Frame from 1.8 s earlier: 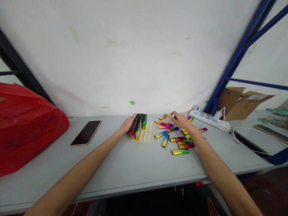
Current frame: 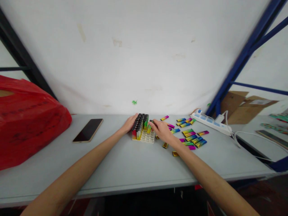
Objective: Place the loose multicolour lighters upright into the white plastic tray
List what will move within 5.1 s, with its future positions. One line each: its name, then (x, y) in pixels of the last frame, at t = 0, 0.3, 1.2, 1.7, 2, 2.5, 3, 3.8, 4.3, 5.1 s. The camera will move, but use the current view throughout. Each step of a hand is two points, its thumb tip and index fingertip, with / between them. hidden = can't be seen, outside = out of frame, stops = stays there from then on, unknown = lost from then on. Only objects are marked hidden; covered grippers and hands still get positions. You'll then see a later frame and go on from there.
pink and gold lighter: (165, 118) (165, 118) (165, 118) (178, 117) (188, 120) stops
green and gold lighter: (192, 122) (192, 122) (192, 122) (191, 119) (191, 117) (190, 115) (181, 117) (161, 122) (152, 128) (144, 128)
right hand: (148, 123)/(152, 128) (145, 126)/(148, 128) (167, 119)/(166, 114) (176, 115)/(177, 118) (191, 119)/(192, 119) (187, 117)/(188, 115) unknown

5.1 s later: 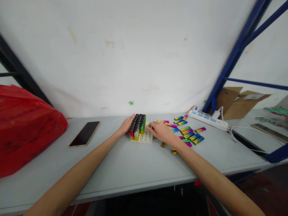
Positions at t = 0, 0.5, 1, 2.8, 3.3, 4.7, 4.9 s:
green and gold lighter: (185, 129) hidden hidden hidden (159, 124) (142, 131) (142, 131)
right hand: (146, 128)/(150, 129) (176, 120)/(180, 117) (181, 125)/(185, 120) unknown

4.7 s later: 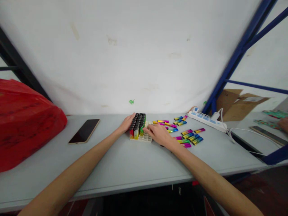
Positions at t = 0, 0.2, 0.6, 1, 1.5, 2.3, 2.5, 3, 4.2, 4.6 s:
green and gold lighter: (178, 151) (178, 151) (178, 151) (178, 151) (178, 151) (179, 151) (177, 148) (158, 121) (156, 127) (151, 129)
right hand: (143, 130)/(149, 133) (156, 121)/(157, 120) (165, 123)/(164, 123) (176, 120)/(175, 118) (182, 117)/(181, 118) (186, 153)/(180, 148) (184, 149)/(179, 146) (159, 114)/(159, 117) (154, 120)/(157, 130) unknown

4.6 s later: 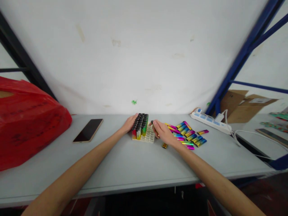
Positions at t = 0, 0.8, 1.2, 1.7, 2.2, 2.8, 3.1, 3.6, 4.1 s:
green and gold lighter: (153, 129) (144, 134) stops
green and gold lighter: (187, 143) (187, 143) (187, 143) (187, 143) (187, 143) (184, 124) (163, 114) (159, 123) (158, 126)

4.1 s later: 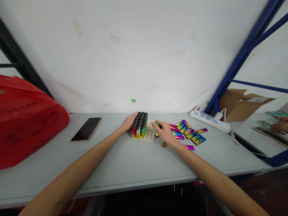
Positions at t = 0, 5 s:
green and gold lighter: (158, 124) (141, 134)
blue and gold lighter: (157, 134) (152, 117)
right hand: (152, 123)/(158, 130) (151, 113)/(154, 119)

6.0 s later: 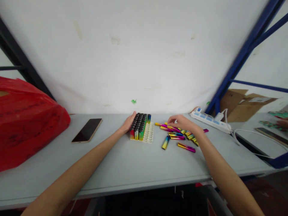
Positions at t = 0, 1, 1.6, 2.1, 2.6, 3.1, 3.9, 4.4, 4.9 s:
blue and gold lighter: (166, 142) (158, 119) (159, 122) (161, 122) (157, 121) (152, 119) (149, 121) stops
blue and gold lighter: (180, 124) (180, 124) (180, 124) (180, 124) (180, 124) (180, 124) (180, 124) (177, 120) (174, 116)
right hand: (168, 124)/(168, 126) (155, 114)/(154, 115) (154, 122)/(158, 128) (154, 119)/(159, 126) (152, 121)/(155, 126) (151, 118)/(153, 122) (148, 121)/(152, 123) (179, 117)/(182, 118) (172, 118)/(172, 118)

